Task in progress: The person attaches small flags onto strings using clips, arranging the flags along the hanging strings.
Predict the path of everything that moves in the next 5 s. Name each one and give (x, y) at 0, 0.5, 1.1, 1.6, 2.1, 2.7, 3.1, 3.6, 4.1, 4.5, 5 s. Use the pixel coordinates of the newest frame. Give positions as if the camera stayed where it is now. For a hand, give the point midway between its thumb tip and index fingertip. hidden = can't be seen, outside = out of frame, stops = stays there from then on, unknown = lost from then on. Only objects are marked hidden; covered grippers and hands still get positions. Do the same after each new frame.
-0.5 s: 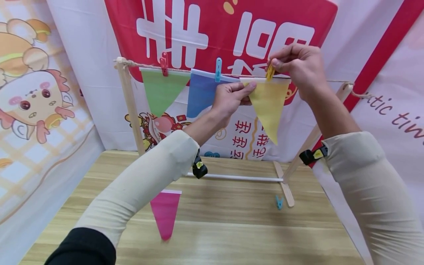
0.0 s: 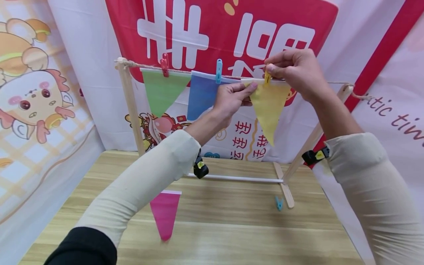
left hand: (253, 84) (251, 87) (248, 95) (241, 100) (235, 105) (227, 112) (226, 121) (222, 126) (220, 130) (215, 135) (209, 141)
right hand: (261, 65) (262, 66) (265, 63) (278, 58) (282, 69) (267, 93) (261, 107) (258, 119) (257, 126) (257, 133) (258, 141)

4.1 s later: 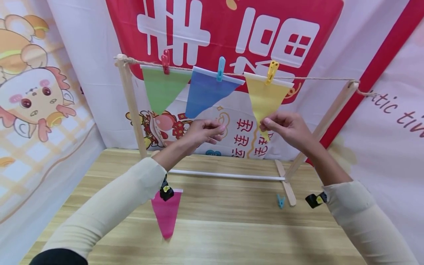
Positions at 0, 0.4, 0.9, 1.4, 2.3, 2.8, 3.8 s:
left hand: (221, 128) (217, 132) (211, 139) (205, 143) (197, 153) (197, 156) (193, 163)
right hand: (259, 124) (259, 131) (260, 139) (261, 144) (262, 157) (263, 163) (267, 176)

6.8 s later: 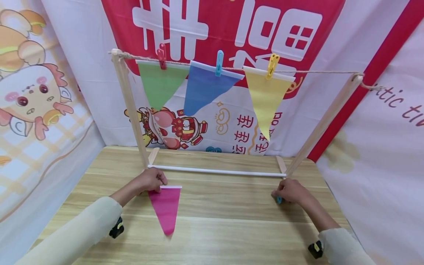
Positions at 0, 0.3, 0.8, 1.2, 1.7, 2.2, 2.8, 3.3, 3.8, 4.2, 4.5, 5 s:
pink triangular flag: (166, 205) (166, 206) (180, 198) (184, 192) (186, 191) (189, 188) (191, 183) (194, 178) (194, 171) (197, 170) (200, 166) (205, 159)
light blue clothespin: (280, 199) (279, 199) (278, 198) (277, 197) (279, 197) (278, 194) (278, 189) (279, 182) (281, 174) (282, 172) (283, 168) (284, 160)
left hand: (160, 188) (160, 188) (169, 183) (174, 178) (178, 176) (184, 172) (187, 167) (188, 161) (189, 157) (192, 154) (195, 150) (200, 142)
right hand: (272, 194) (271, 193) (269, 191) (269, 190) (270, 190) (269, 188) (269, 182) (269, 174) (271, 167) (272, 164) (273, 160) (273, 153)

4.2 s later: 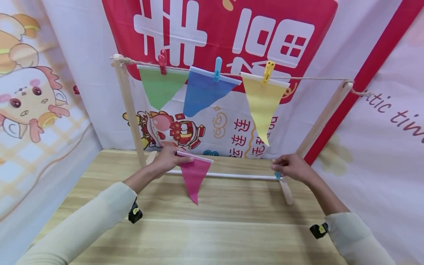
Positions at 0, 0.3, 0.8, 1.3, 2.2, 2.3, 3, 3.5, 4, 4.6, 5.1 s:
pink triangular flag: (195, 172) (198, 168) (203, 161) (209, 157) (229, 151) (231, 150) (240, 144) (246, 138) (251, 134) (261, 130) (271, 132)
light blue clothespin: (278, 174) (279, 170) (279, 163) (281, 157) (288, 146) (289, 144) (294, 130) (300, 119) (301, 112) (302, 102) (301, 96)
left hand: (190, 157) (194, 153) (198, 144) (204, 142) (223, 132) (224, 131) (233, 123) (239, 118) (244, 114) (253, 110) (264, 110)
right hand: (268, 166) (269, 162) (269, 156) (272, 149) (279, 138) (281, 135) (286, 120) (294, 108) (295, 100) (297, 88) (297, 82)

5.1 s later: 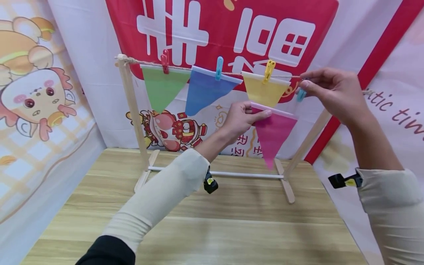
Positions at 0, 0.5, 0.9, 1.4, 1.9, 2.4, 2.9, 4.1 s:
pink triangular flag: (272, 130) (285, 122) (294, 114) (306, 107) (313, 103) stops
light blue clothespin: (301, 94) (303, 87) (308, 81) (320, 75) (325, 71) (327, 71) (329, 70) (322, 75)
left hand: (265, 109) (273, 102) (278, 93) (289, 86) (294, 83) (298, 84) stops
right hand: (297, 80) (299, 72) (306, 66) (319, 59) (326, 54) (328, 53) (331, 51) (320, 62)

